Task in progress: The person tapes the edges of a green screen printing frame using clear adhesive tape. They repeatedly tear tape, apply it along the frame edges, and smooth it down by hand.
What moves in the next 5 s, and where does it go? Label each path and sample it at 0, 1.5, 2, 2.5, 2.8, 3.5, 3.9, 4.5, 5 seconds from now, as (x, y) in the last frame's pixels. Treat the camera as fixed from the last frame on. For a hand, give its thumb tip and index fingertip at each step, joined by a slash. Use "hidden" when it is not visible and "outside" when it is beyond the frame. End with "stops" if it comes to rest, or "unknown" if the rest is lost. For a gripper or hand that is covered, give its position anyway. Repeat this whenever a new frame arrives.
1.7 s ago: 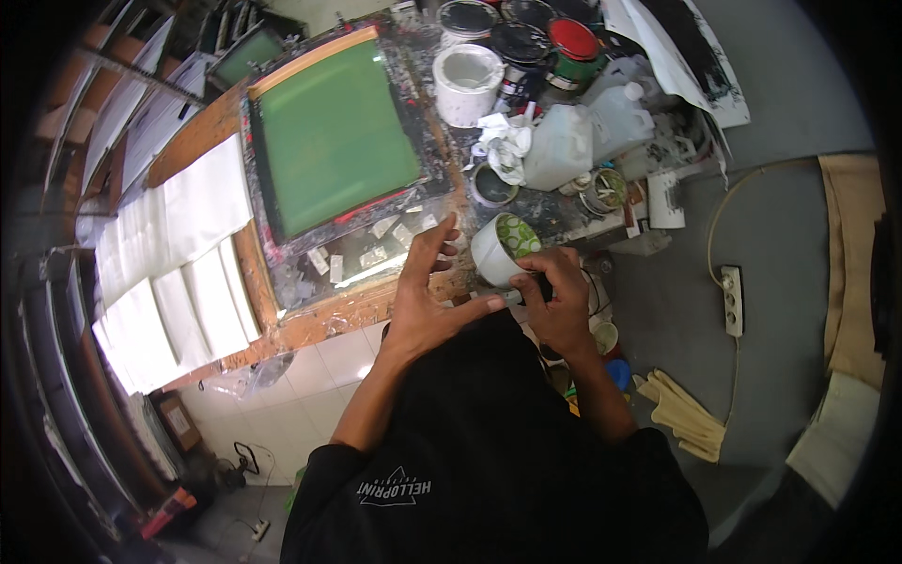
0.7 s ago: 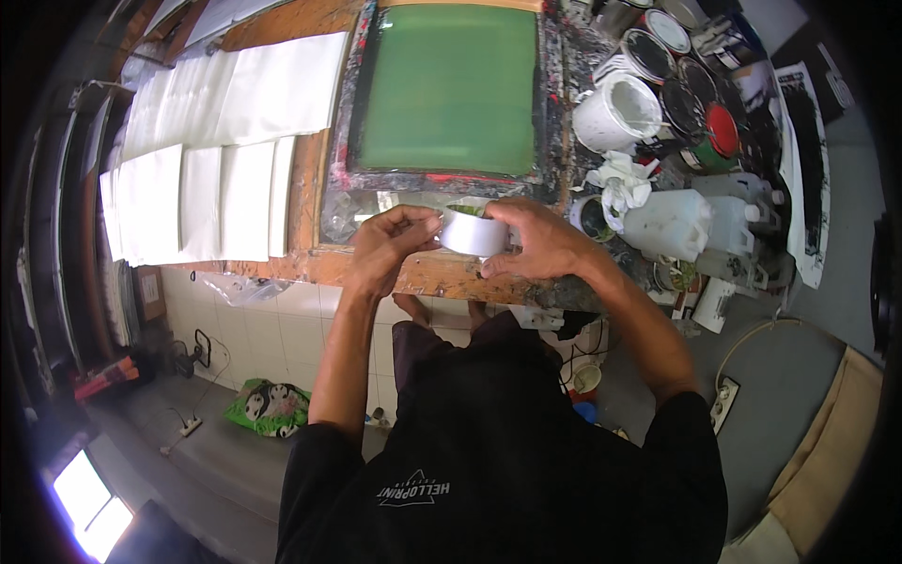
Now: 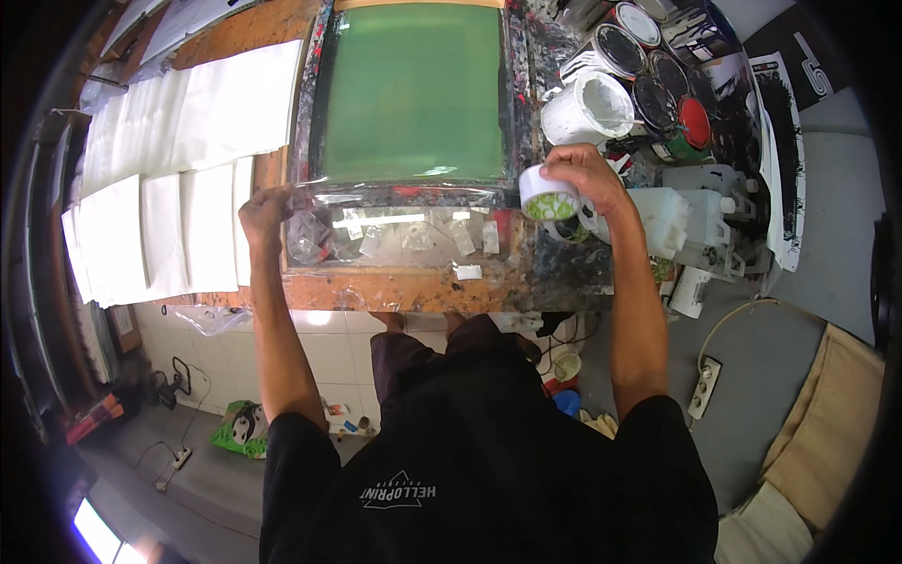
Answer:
roll of clear tape with green-printed core: (548, 193) (481, 418) (452, 413) (434, 415) (429, 417) (427, 418) (423, 417) (408, 421) (426, 431)
red utility knife: hidden hidden hidden hidden hidden (521, 319) (529, 352) (453, 420) (444, 417)
strip of clear tape: (409, 197) (419, 336) (423, 333) (402, 336) (398, 341) (403, 349) (407, 356) (410, 343) (423, 349)
left hand: (288, 185)/(286, 191) (382, 256)/(373, 246) (404, 311)/(354, 278) (428, 411)/(421, 400) (423, 409)/(419, 398) (419, 406)/(418, 401) (415, 405)/(415, 399) (406, 404)/(407, 401) (417, 411)/(418, 410)
right hand: (548, 157)/(558, 173) (487, 409)/(487, 416) (459, 410)/(458, 416) (475, 365)/(476, 360) (485, 305)/(493, 294) (527, 326)/(526, 320) (532, 368)/(529, 360) (456, 427)/(463, 425) (455, 423)/(467, 419)

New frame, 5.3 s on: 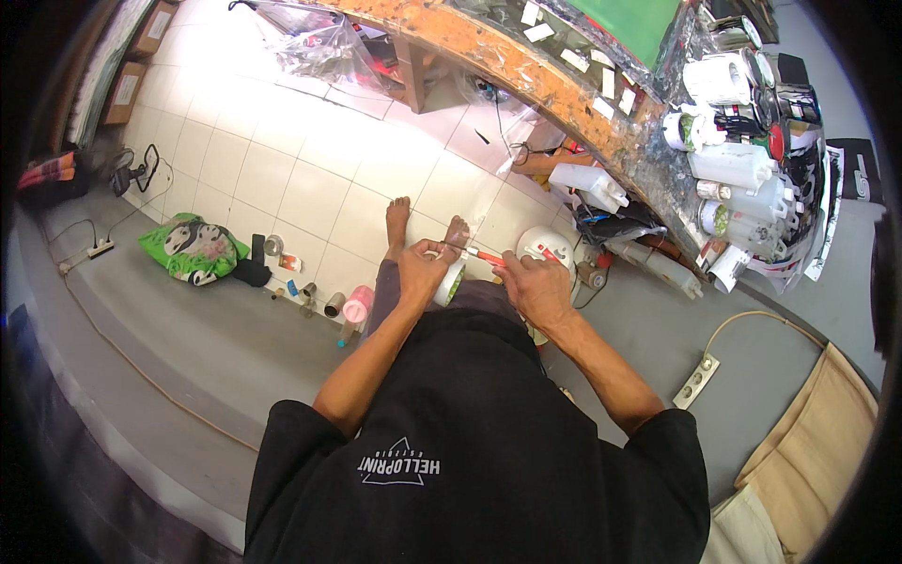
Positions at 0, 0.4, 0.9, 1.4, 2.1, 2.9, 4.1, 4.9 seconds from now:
roll of clear tape with green-printed core: (450, 282) (459, 286) (445, 272) (465, 257) (555, 252) (655, 269) (693, 211) (693, 211)
red utility knife: (485, 257) (495, 262) (572, 302) (617, 246) hidden hidden hidden hidden
strip of clear tape: (499, 176) (504, 179) hidden hidden hidden hidden hidden (493, 221)
left hand: (455, 251)/(447, 254) (467, 258)/(454, 259) (442, 254)/(433, 249) (440, 251)/(436, 237) (508, 233)/(502, 221) (607, 203)/(599, 198) (481, 180)/(487, 164) (492, 199)/(498, 179)
right hand: (499, 270)/(511, 266) (505, 275)/(520, 270) (570, 304)/(588, 310) (621, 260)/(612, 268) (563, 223)/(561, 222) (589, 247)/(595, 266) (504, 200)/(523, 166) (486, 242)/(486, 246)

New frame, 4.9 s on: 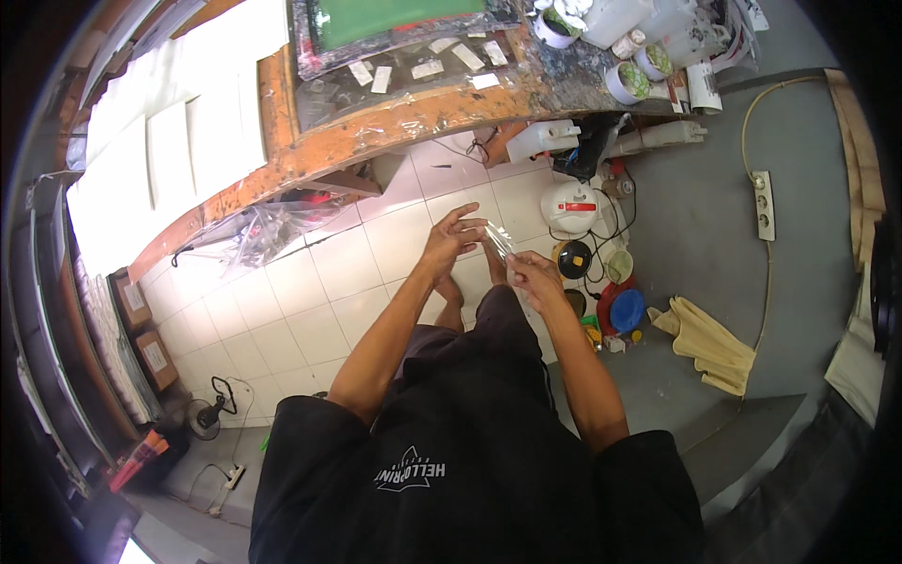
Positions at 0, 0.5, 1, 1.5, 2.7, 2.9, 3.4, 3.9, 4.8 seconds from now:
strip of clear tape: (498, 240) (487, 183) (466, 109) outside outside stops
left hand: (480, 228)/(472, 205) (406, 132)/(454, 136) (428, 114)/(442, 117) (381, 37)/(388, 37) outside outside outside outside outside
right hand: (508, 259)/(511, 261) (520, 233)/(533, 239) (567, 88)/(583, 81) outside outside outside outside stops

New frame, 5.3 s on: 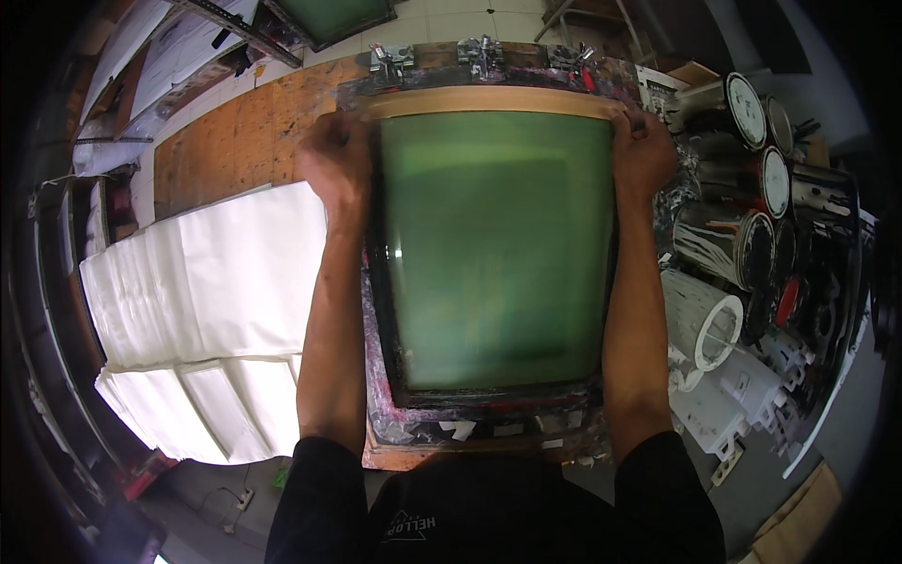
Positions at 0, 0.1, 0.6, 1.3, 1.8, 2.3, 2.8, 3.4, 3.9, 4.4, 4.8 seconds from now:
left hand: (367, 117)/(353, 117) (361, 121)/(348, 123) (354, 122)/(334, 118) (363, 118)/(352, 124) (364, 115)/(351, 121) (371, 113)/(347, 119) (376, 106)/(349, 118) (365, 107)/(333, 115) (549, 139)/(555, 116) (427, 117)/(411, 95) (459, 126)/(417, 94)
right hand: (614, 110)/(631, 120) (614, 113)/(629, 123) (605, 115)/(628, 125) (606, 114)/(619, 130) (603, 116)/(618, 130) (598, 113)/(617, 125) stops

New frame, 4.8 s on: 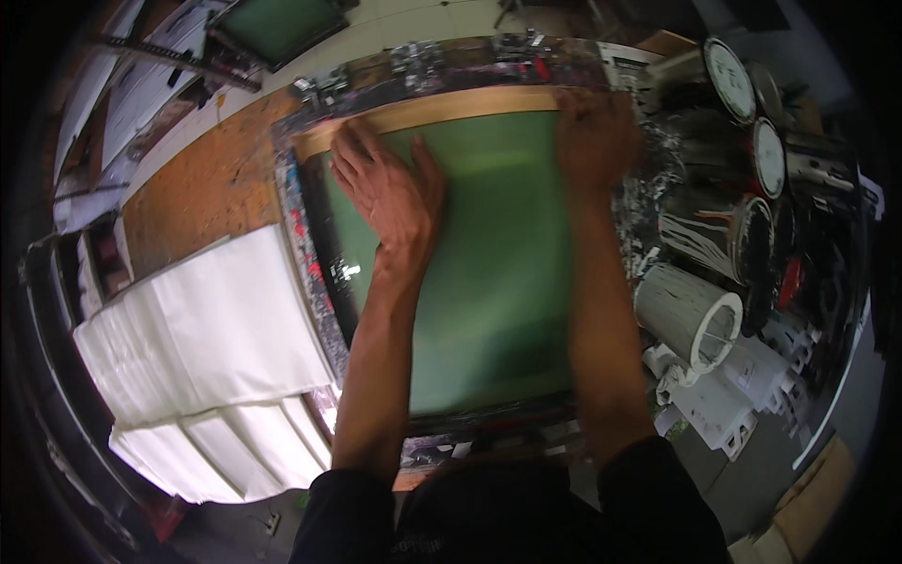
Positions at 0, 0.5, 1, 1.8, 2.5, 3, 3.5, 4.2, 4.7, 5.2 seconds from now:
left hand: (407, 142)/(355, 116) (524, 149)/(551, 104) (526, 155)/(556, 109) (543, 159)/(568, 111) (545, 147)/(576, 106) (435, 148)/(429, 107) (363, 153)/(324, 125) (307, 135)/(282, 119) (317, 133)/(291, 121) (306, 126)/(290, 122)
right hand: (560, 98)/(582, 106) (559, 98)/(577, 106) (563, 130)/(575, 116) (551, 134)/(567, 117) (593, 186)/(614, 162) (568, 95)/(593, 59) (577, 87)/(589, 55) (574, 87)/(601, 39) (360, 115)/(373, 77) (370, 107)/(384, 70)

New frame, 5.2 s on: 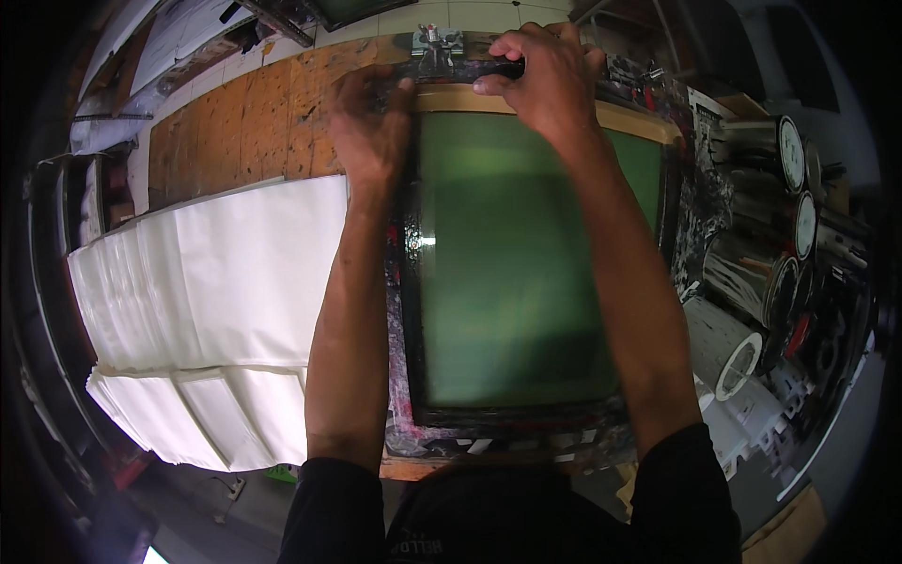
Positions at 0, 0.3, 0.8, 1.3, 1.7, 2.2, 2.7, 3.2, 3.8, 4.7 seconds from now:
strip of clear tape: (538, 102) (539, 104) (539, 101) (559, 102) (553, 100) (547, 98) (543, 96) stops
left hand: (407, 82)/(385, 73) (406, 87)/(387, 77) (434, 85)/(362, 63) (472, 98)/(406, 44) (528, 129)/(530, 80) (547, 135)/(546, 84) (517, 141)/(504, 81) (504, 145)/(487, 87) (418, 91)/(381, 69) (390, 93)/(369, 75)
right hand: (477, 83)/(500, 52) (475, 82)/(502, 60) (575, 101)/(631, 53) (608, 104)/(687, 75) (642, 117)/(670, 102) (645, 112)/(670, 109) (651, 107)/(675, 100) (569, 117)/(571, 88) (467, 94)/(505, 8) (536, 97)/(586, 29)

